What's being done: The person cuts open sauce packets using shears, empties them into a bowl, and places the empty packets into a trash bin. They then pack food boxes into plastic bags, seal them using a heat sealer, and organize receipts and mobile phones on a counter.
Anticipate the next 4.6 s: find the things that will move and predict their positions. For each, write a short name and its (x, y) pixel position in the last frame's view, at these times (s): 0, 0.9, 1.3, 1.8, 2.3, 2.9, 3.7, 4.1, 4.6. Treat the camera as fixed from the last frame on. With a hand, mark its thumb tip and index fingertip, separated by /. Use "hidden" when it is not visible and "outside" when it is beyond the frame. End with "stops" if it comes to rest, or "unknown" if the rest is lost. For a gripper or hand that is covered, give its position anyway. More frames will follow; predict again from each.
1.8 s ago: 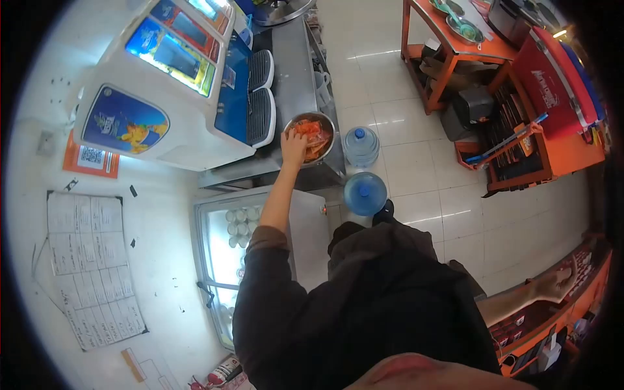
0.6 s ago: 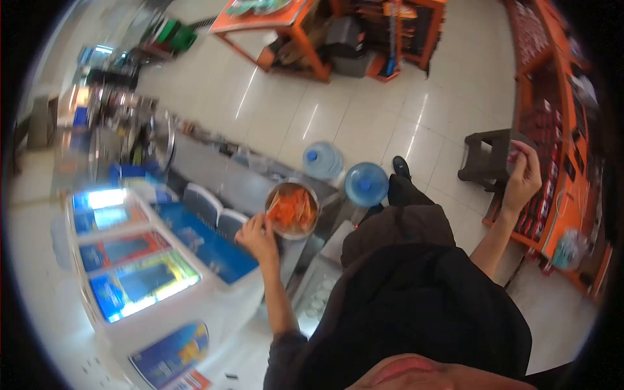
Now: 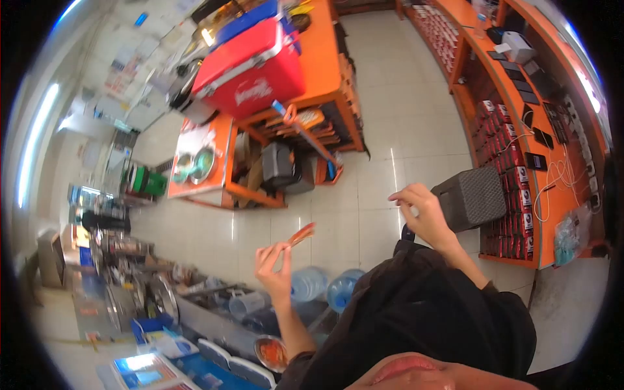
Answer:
orange sauce packet: (298, 237) outside outside outside outside outside outside stops
orange sauce packet: (305, 231) outside outside outside outside outside outside stops
left hand: (288, 251)/(284, 247) (392, 5)/(393, 2) outside outside outside outside outside stops
right hand: (404, 203)/(397, 197) outside outside outside outside outside outside outside outside

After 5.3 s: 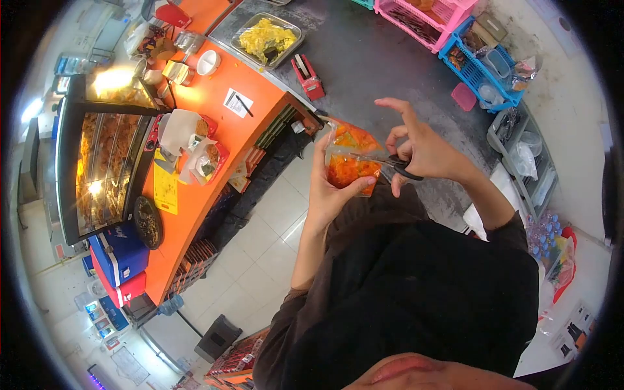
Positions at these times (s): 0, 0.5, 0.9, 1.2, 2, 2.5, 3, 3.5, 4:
orange sauce packet: (351, 173) (359, 174) (359, 177) (373, 183) (373, 205) (351, 180) (257, 182) (189, 174) (199, 170)
orange sauce packet: (353, 137) (358, 136) (356, 140) (366, 160) (362, 176) (342, 171) (269, 173) (207, 161) (193, 137)
black-handled scissors: (388, 163) (392, 157) (392, 162) (401, 174) (407, 189) (425, 145) (430, 145) stops
left hand: (376, 181)/(339, 132) (382, 184)/(347, 132) (380, 185)/(348, 130) (368, 179)/(365, 157) (378, 193)/(380, 181) (355, 174)/(351, 173) (260, 182)/(253, 180) (184, 165)/(181, 160) (193, 171)/(194, 169)
right hand: (392, 193)/(384, 103) (385, 194)/(385, 87) (384, 190)/(384, 89) (394, 208)/(385, 98) (397, 217)/(386, 124) (416, 144)/(439, 119) (318, 152)/(302, 127) (184, 159)/(184, 162) (184, 129)/(192, 123)

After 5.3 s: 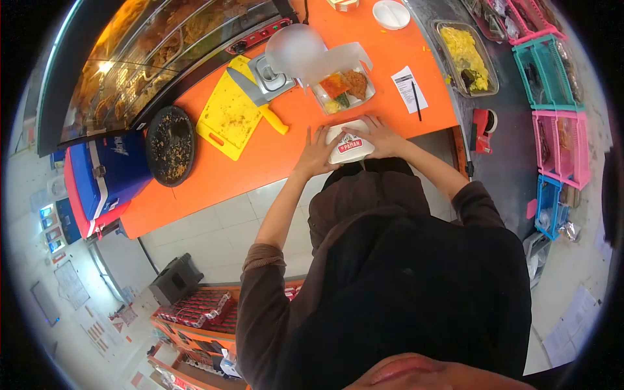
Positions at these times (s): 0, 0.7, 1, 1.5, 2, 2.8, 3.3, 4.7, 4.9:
red and white food box: (349, 142) (353, 139) (382, 143) (474, 142) (510, 182) (507, 193) stops
red and white food box: (342, 85) (342, 85) (342, 85) (342, 85) (342, 85) (351, 79) (322, 83) (347, 92) (347, 92)
left hand: (340, 167)/(343, 133) (350, 163)/(356, 126) (384, 168)/(389, 130) (480, 168)/(493, 137) (516, 193)/(538, 181) (424, 116)/(415, 105) (315, 87)/(286, 76) (337, 109)/(342, 84) (340, 110)/(344, 86)
right hand: (367, 161)/(347, 128) (439, 142)/(442, 127) (490, 147)/(488, 143) (498, 170)/(491, 173) (512, 198)/(512, 193) (492, 153)/(487, 149) (466, 130)/(456, 130) (360, 103)/(337, 77) (357, 100)/(339, 77)

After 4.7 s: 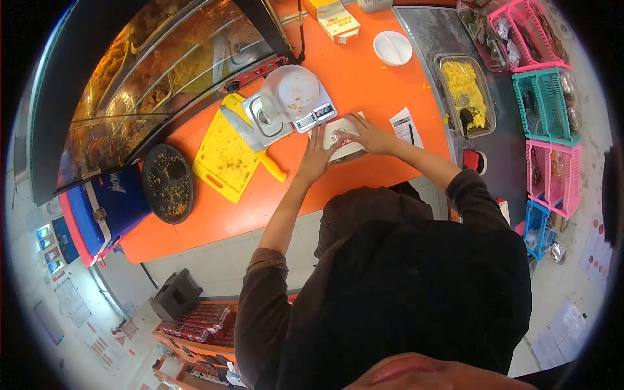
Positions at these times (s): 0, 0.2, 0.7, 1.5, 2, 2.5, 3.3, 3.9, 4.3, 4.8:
red and white food box: (344, 137) (345, 139) (371, 131) (509, 231) (503, 226) stops
clear plastic bag: hidden hidden hidden hidden (490, 305) (513, 340) (489, 340) (473, 310) (494, 290) (504, 282)
left hand: (335, 161)/(341, 137) (339, 163)/(344, 140) (374, 156)/(372, 131) (505, 244)/(521, 243) (506, 245)/(517, 236) (515, 294)/(520, 289) (493, 313)/(492, 311) (484, 287)/(479, 286) (487, 291)/(485, 288) (512, 262)/(516, 260)
right hand: (358, 155)/(337, 132) (356, 154)/(339, 134) (380, 152)/(376, 160) (483, 285)/(484, 282) (486, 320)/(487, 318) (510, 350)/(514, 346) (503, 349)/(506, 345) (463, 337)/(468, 333) (493, 296)/(485, 300) (501, 302)/(506, 301)

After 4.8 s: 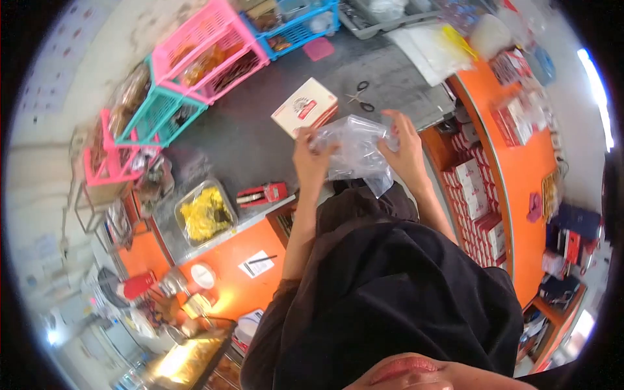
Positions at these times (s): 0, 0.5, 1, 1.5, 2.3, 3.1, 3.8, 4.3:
red and white food box: (304, 108) (304, 108) (304, 108) (304, 108) (304, 108) (304, 108) (304, 108) (303, 137)
clear plastic bag: (353, 150) (327, 140) (317, 153) (357, 156) (384, 130) (348, 147) (360, 130) (364, 128)
left hand: (320, 139)/(314, 134) (273, 154)/(272, 150) (299, 192)/(290, 182) (350, 147)/(342, 134) (332, 135)/(331, 128) (319, 165)/(310, 155) (335, 158)/(331, 159) (340, 163)/(327, 149)
right hand: (392, 135)/(390, 121) (370, 127)/(365, 112) (375, 131)/(373, 118) (381, 162)/(385, 143) (412, 137)/(414, 111) (380, 138)/(372, 120) (351, 136)/(330, 130) (322, 150)/(269, 119)

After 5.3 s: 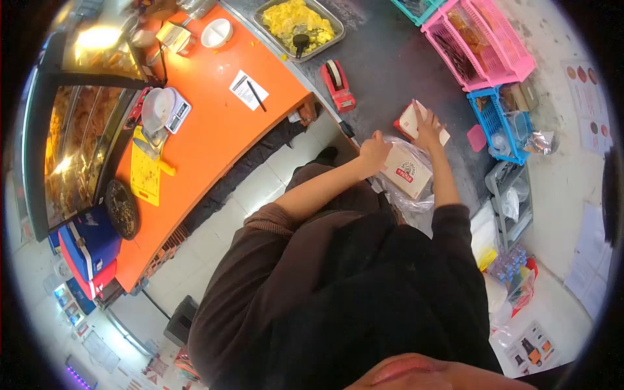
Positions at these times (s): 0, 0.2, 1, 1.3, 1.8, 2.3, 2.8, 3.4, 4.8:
red and white food box: (421, 123) (430, 120) (401, 170) (434, 198) (453, 226) stops
clear plastic bag: (407, 177) (410, 176) (422, 180) (467, 224) (484, 250) (481, 239) (482, 243) (479, 246) (480, 248)
crumpled whitish plastic pack: (511, 204) (511, 204) (511, 204) (511, 204) (511, 204) (517, 204) (526, 212) (521, 209) (525, 212)
left hand: (382, 167)/(386, 146) (388, 162)/(396, 144) (392, 157)/(417, 135) (452, 200)/(484, 183) (467, 228)/(488, 215) (472, 235)/(490, 208) (473, 236)/(491, 210) (467, 240)/(483, 213) (463, 241)/(483, 213)
right hand: (418, 137)/(419, 102) (423, 138)/(443, 96) (428, 193)/(441, 174) (476, 246)/(476, 235) (500, 251)/(501, 242) (518, 209)/(519, 207) (534, 216)/(533, 214) (526, 217)/(531, 212) (535, 208)/(544, 207)

